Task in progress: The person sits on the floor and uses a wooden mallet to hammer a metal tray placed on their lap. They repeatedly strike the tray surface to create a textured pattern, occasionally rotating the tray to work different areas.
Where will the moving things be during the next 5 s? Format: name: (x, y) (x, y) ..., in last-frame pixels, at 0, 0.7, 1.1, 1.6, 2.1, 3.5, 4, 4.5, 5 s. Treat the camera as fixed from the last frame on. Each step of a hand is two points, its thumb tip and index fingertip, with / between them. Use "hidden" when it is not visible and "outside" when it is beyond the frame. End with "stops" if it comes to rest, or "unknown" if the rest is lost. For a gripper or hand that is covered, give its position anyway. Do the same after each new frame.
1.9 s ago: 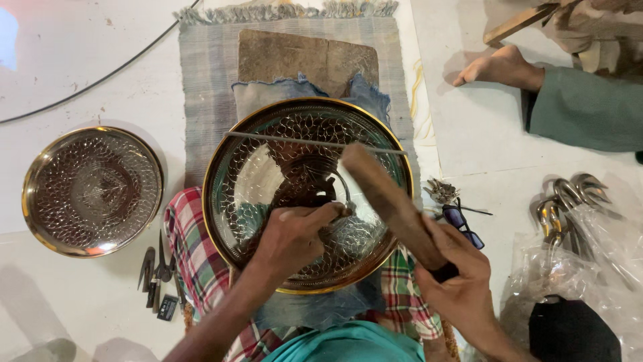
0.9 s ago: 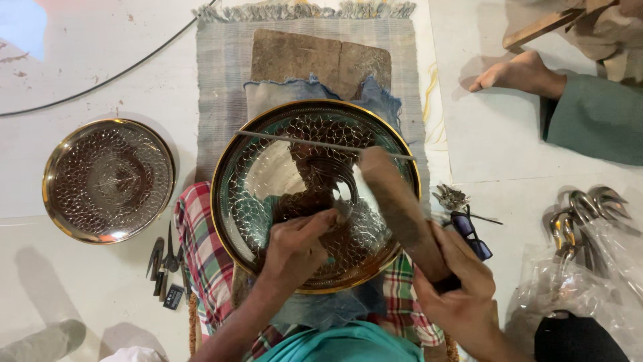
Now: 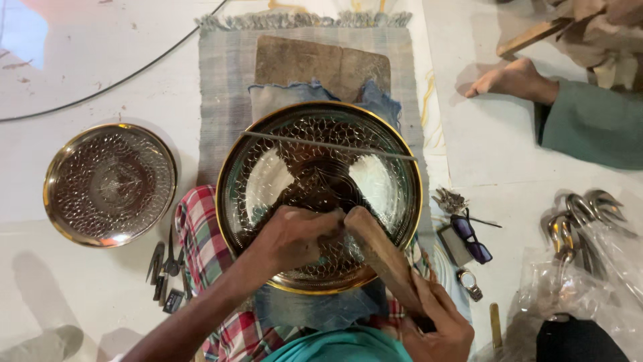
wooden mallet stick: (388, 266) (418, 256) (420, 243) (411, 180) (392, 187) (410, 204) (432, 219) (436, 191) (398, 182)
small metal chisel: (338, 223) (350, 188) (363, 189) (359, 192) hidden hidden (366, 192) (368, 193) (356, 195)
left hand: (322, 234)/(340, 221) (346, 193)/(359, 182) (340, 197)/(365, 174) (338, 199)/(364, 178) (336, 204)/(360, 187) (336, 215)/(353, 199) (339, 194)/(371, 179) (339, 198)/(369, 187) (340, 208)/(358, 191)
right hand: (408, 320)/(415, 278) (394, 294)/(409, 267) (415, 292)/(436, 252) (465, 225)/(461, 178) (448, 235)/(422, 182) (463, 257)/(438, 195) (440, 274)/(455, 231) (454, 233)/(473, 188) (450, 230)/(435, 180)

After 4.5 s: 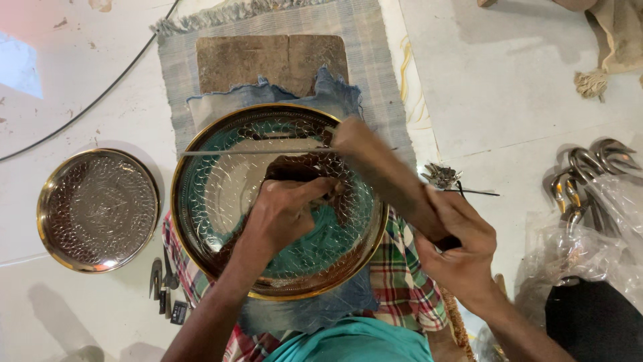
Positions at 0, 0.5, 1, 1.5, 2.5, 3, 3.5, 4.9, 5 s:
wooden mallet stick: (396, 183) (357, 178) (360, 192) (336, 198) (413, 239) (391, 223) (409, 232) (393, 267) (400, 274)
small metal chisel: (334, 191) (320, 195) hidden hidden (348, 197) (351, 203) (350, 201) (341, 230) (341, 227)
left hand: (305, 200)/(332, 185) (307, 211)/(321, 191) (294, 214)/(308, 196) (297, 227)/(294, 208) (313, 195)/(355, 191) (318, 199)/(358, 197) (313, 200)/(353, 194) (323, 217)/(345, 227) (326, 218)/(344, 224)
right hand: (421, 225)/(431, 177) (418, 221)/(393, 171) (414, 219)/(354, 174) (402, 211)/(319, 184) (394, 292)/(428, 253) (393, 281)/(409, 235) (396, 291)/(423, 251) (384, 304)/(413, 278) (387, 303)/(416, 284)

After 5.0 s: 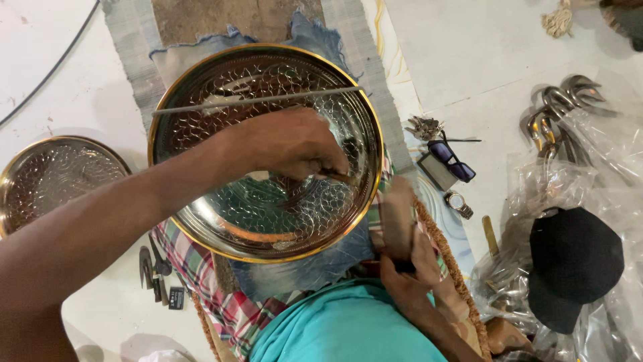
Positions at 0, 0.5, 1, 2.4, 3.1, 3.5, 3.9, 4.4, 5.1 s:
wooden mallet stick: (398, 221) (404, 170) (422, 152) (414, 206) (378, 215) (403, 190) (404, 146) (389, 163) (402, 190)
small metal chisel: (337, 177) (318, 131) (329, 143) (334, 170) (327, 198) (300, 138) (302, 145) (298, 150) (321, 156)
left hand: (320, 170)/(340, 174) (293, 146)/(327, 119) (300, 152)/(335, 131) (312, 164)/(348, 164) (311, 190)/(332, 195) (286, 152)/(298, 128) (278, 152)/(301, 130) (285, 152)/(304, 136) (290, 161)/(328, 147)
right hand: (388, 251)/(415, 227) (407, 232)/(426, 184) (393, 198)/(403, 188) (401, 220)/(401, 211) (394, 217)/(402, 203) (400, 226)/(413, 194) (410, 193)/(425, 138) (391, 213)/(402, 159) (402, 227)/(419, 189)

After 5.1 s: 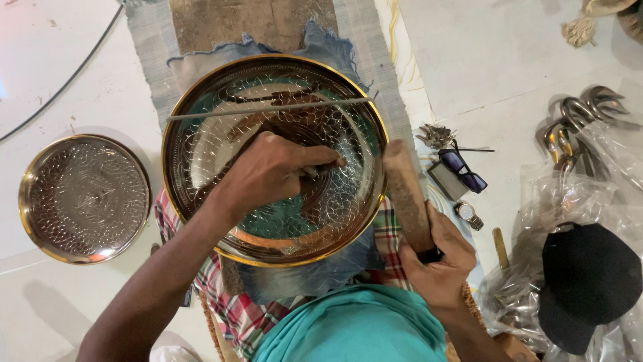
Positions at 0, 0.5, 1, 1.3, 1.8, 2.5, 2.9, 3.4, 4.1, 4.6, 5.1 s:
wooden mallet stick: (410, 201) (384, 171) (371, 169) (368, 164) (376, 148) (362, 157) (399, 180) (392, 166) (391, 204) (399, 219) (414, 224)
small metal chisel: (330, 165) (322, 158) (305, 167) (308, 165) (304, 170) (298, 174) (316, 162) (312, 164) (334, 175) (341, 183) (333, 187)
left hand: (299, 169)/(337, 156) (294, 173)/(323, 149) (289, 172)/(312, 155) (284, 177)/(309, 156) (281, 184)/(299, 158) (284, 190)/(296, 163) (302, 173)/(312, 155) (299, 176)/(311, 149) (307, 176)/(344, 171) (308, 187)/(354, 176) (295, 195)/(339, 180)
right hand: (409, 239)/(427, 202) (414, 223)/(411, 169) (416, 210)/(399, 160) (415, 208)/(398, 155) (412, 199)/(401, 126) (413, 205)/(386, 136) (390, 232)/(401, 183) (425, 206)/(403, 153) (415, 254)/(415, 205) (400, 260)/(415, 217) (402, 256)/(433, 223)

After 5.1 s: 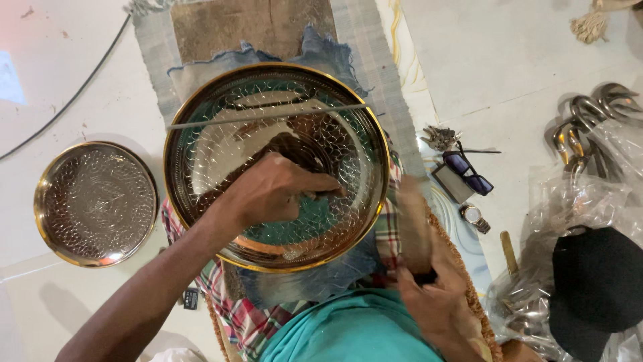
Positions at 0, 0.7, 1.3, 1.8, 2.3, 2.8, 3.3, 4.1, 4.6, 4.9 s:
wooden mallet stick: (415, 229) (388, 219) (390, 171) (416, 206) (391, 212) (395, 217) (392, 197) (403, 166) (427, 223) (427, 219)
small metal chisel: (332, 193) (317, 166) (329, 162) (337, 173) (333, 180) (326, 163) (326, 165) (269, 166) (228, 167) (175, 248)
left hand: (293, 202)/(337, 186) (293, 170)/(317, 151) (298, 179)/(326, 156) (307, 180)/(346, 160) (294, 188)/(334, 172) (296, 174)/(330, 155) (297, 170)/(332, 155) (292, 182)/(324, 165) (241, 171)/(238, 162) (196, 247)/(178, 236)
right hand: (403, 261)/(433, 229) (387, 260)/(402, 216) (424, 219)/(422, 167) (414, 249)/(435, 200) (408, 260)/(411, 211) (402, 262)/(411, 216) (415, 236)/(415, 188) (411, 214)/(423, 153) (402, 250)/(409, 232) (398, 247)/(404, 239)

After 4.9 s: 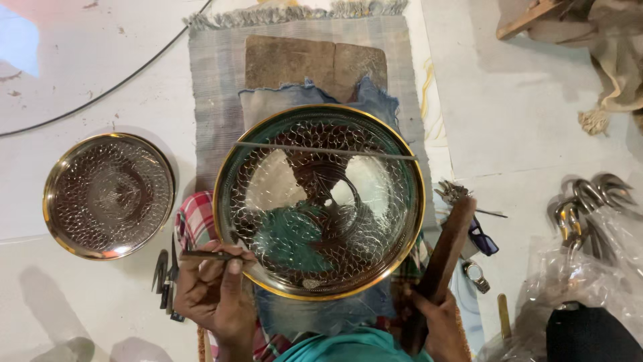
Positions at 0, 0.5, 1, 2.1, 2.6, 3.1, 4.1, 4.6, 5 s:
wooden mallet stick: (438, 269) (469, 185) (451, 203) (459, 157) (435, 240) (423, 236) (352, 218) (348, 216) (358, 211)
small metal chisel: (213, 255) (238, 253) (263, 238) (226, 285) (236, 268) (258, 246) (312, 229) (308, 239) (307, 239)
large gold-rimmed metal tray: (320, 201) (317, 208) (317, 209) (319, 209) (310, 217) (317, 201) stops
left hand: (233, 259)/(218, 244) (255, 257)/(245, 241) (277, 248)/(267, 227) (243, 291)/(230, 271) (246, 265)/(243, 257) (267, 253)/(261, 238) (301, 240)/(302, 215) (305, 246)/(299, 214) (303, 242)/(296, 216)
right hand: (406, 292)/(412, 284) (410, 216)/(427, 208) (416, 236)/(426, 213) (426, 200)/(432, 176) (392, 267)/(402, 260) (391, 268)/(403, 253) (410, 255)/(377, 210) (408, 248)/(337, 203) (388, 245)/(322, 201)

